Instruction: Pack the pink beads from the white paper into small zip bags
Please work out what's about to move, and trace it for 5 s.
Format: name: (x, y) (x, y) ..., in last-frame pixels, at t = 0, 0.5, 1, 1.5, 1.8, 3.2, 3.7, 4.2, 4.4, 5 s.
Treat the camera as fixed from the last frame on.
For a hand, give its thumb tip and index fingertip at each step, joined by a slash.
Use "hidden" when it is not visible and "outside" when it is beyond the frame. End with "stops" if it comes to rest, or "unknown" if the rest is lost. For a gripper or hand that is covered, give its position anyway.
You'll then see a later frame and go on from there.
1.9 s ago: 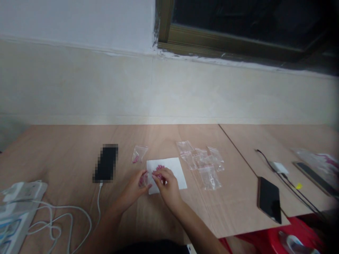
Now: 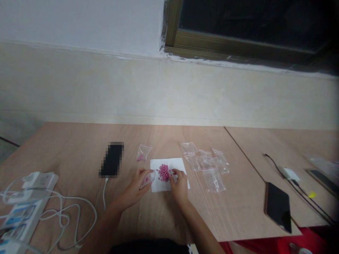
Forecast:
small clear zip bag: (147, 180) (152, 181) (155, 181) (155, 186) (155, 189) (141, 165) (144, 153) stops
small clear zip bag: (213, 181) (213, 181) (213, 181) (213, 181) (213, 181) (207, 172) (215, 173) (167, 166) (164, 168) (147, 176)
left hand: (151, 183)/(155, 172) (149, 179)/(152, 176) (153, 179)/(153, 183) (148, 182)/(148, 186) (149, 182)/(149, 186) (140, 155)/(140, 160) (135, 142)/(135, 142) (164, 170)/(163, 173) (164, 166)/(162, 169) (148, 175)/(143, 180)
right hand: (172, 174)/(170, 170) (161, 174)/(161, 178) (159, 175)/(160, 180) (161, 181)/(165, 186) (157, 185)/(159, 184) (200, 172)/(201, 169) (215, 178)/(210, 177) (171, 170)/(166, 166) (168, 171)/(162, 166) (198, 185)/(202, 182)

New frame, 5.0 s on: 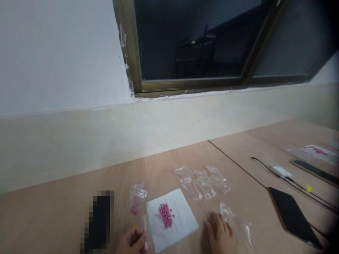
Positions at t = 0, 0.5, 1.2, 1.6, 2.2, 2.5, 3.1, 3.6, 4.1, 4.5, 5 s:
small clear zip bag: (145, 235) (154, 246) (153, 241) (147, 247) (147, 238) (152, 243) (147, 237) (152, 243) (145, 242) (144, 240) (150, 234)
left hand: (147, 233)/(143, 242) (164, 251)/outside (147, 245)/(157, 225) (154, 251)/(153, 229) (153, 245)/(151, 226) (157, 250)/(155, 231) (152, 244)/(151, 225) (156, 248)/(155, 228) (152, 248)/(152, 228) (150, 247)/(149, 227) (156, 241)/(155, 223)
right hand: (209, 222)/(212, 216) (157, 247)/outside (164, 238)/(166, 245) (169, 224)/(168, 230) (173, 218)/(172, 221) (162, 236)/(159, 236) (176, 214)/(171, 212) (160, 231)/(159, 231) (171, 208)/(168, 208) (173, 207)/(169, 208) (164, 221)/(162, 221)

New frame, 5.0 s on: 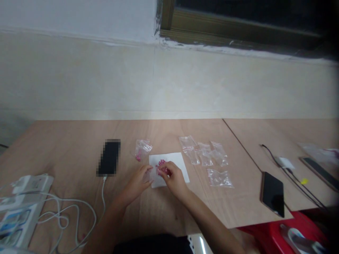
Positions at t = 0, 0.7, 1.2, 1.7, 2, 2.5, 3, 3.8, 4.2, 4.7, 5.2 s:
right hand: (162, 170)/(160, 169) (168, 168)/(167, 168) (167, 179)/(162, 179) (168, 172)/(167, 173) (161, 175)/(159, 176) (161, 174)/(157, 175) (153, 177)/(152, 178) (152, 171)/(149, 170) (166, 179)/(164, 177) (167, 177)/(164, 178) (168, 174)/(166, 173)

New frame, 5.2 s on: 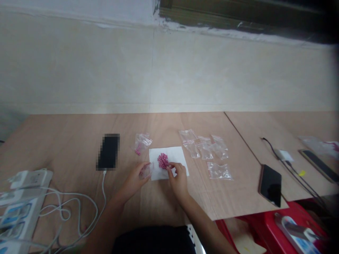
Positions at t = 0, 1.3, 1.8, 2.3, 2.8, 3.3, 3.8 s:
small clear zip bag: (146, 171) (147, 167) (146, 169) (147, 164) (149, 170) (154, 170) (156, 173)
left hand: (150, 176)/(151, 165) (151, 172)/(152, 162) (150, 173)/(151, 162) (151, 169)/(151, 159) (154, 174)/(154, 163) (153, 176)/(155, 162) (149, 169)/(150, 171)
right hand: (168, 168)/(166, 166) (164, 168)/(162, 170) (168, 167)/(167, 166) (168, 167)/(167, 169) (157, 169)/(154, 168) (160, 165)/(161, 166) (164, 164)/(165, 168)

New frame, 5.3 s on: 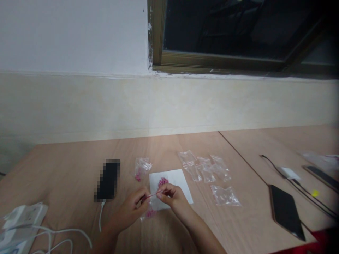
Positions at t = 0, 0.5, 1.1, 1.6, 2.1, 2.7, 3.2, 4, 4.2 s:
small clear zip bag: (150, 205) (154, 203) (156, 205) (158, 198) (158, 191) (157, 196) (156, 199) (151, 197) (150, 199)
left hand: (151, 198)/(147, 206) (153, 199)/(149, 208) (155, 200)/(152, 209) (154, 196)/(153, 201) (151, 192)/(151, 197) (154, 195)/(154, 200) (151, 195)/(150, 199) (145, 195)/(146, 196) (142, 195)/(143, 197)
right hand: (157, 194)/(158, 197) (157, 195)/(158, 197) (156, 196)/(158, 200) (162, 190)/(164, 194) (160, 193)/(160, 184) (159, 192)/(158, 193) (159, 192)/(161, 195) (156, 194)/(160, 197) (157, 196)/(158, 198)

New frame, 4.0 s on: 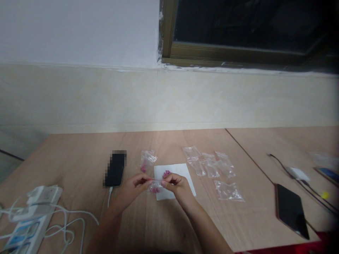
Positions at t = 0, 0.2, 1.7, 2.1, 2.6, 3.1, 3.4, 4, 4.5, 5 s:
small clear zip bag: (155, 186) (154, 188) (138, 161) stops
small clear zip bag: (198, 167) (198, 167) (203, 168) (201, 167) (201, 170) (202, 173) (201, 170) (187, 173) (166, 183) (164, 187)
left hand: (150, 183)/(151, 184) (148, 183)/(148, 185) (124, 164)/(118, 160) (123, 162)/(115, 154) (117, 172)/(110, 166) (111, 172)/(107, 165) (113, 172)/(108, 165) (113, 171)/(111, 169) (161, 187)/(160, 191) (160, 197)/(156, 203)
right hand: (161, 182)/(165, 186) (162, 184)/(162, 186) (201, 167)/(200, 167) (202, 168)/(200, 167) (203, 172)/(201, 171) (204, 174)/(202, 173) (205, 172)/(203, 171) (193, 177)/(190, 173) (171, 193)/(161, 184) (162, 187)/(161, 195)

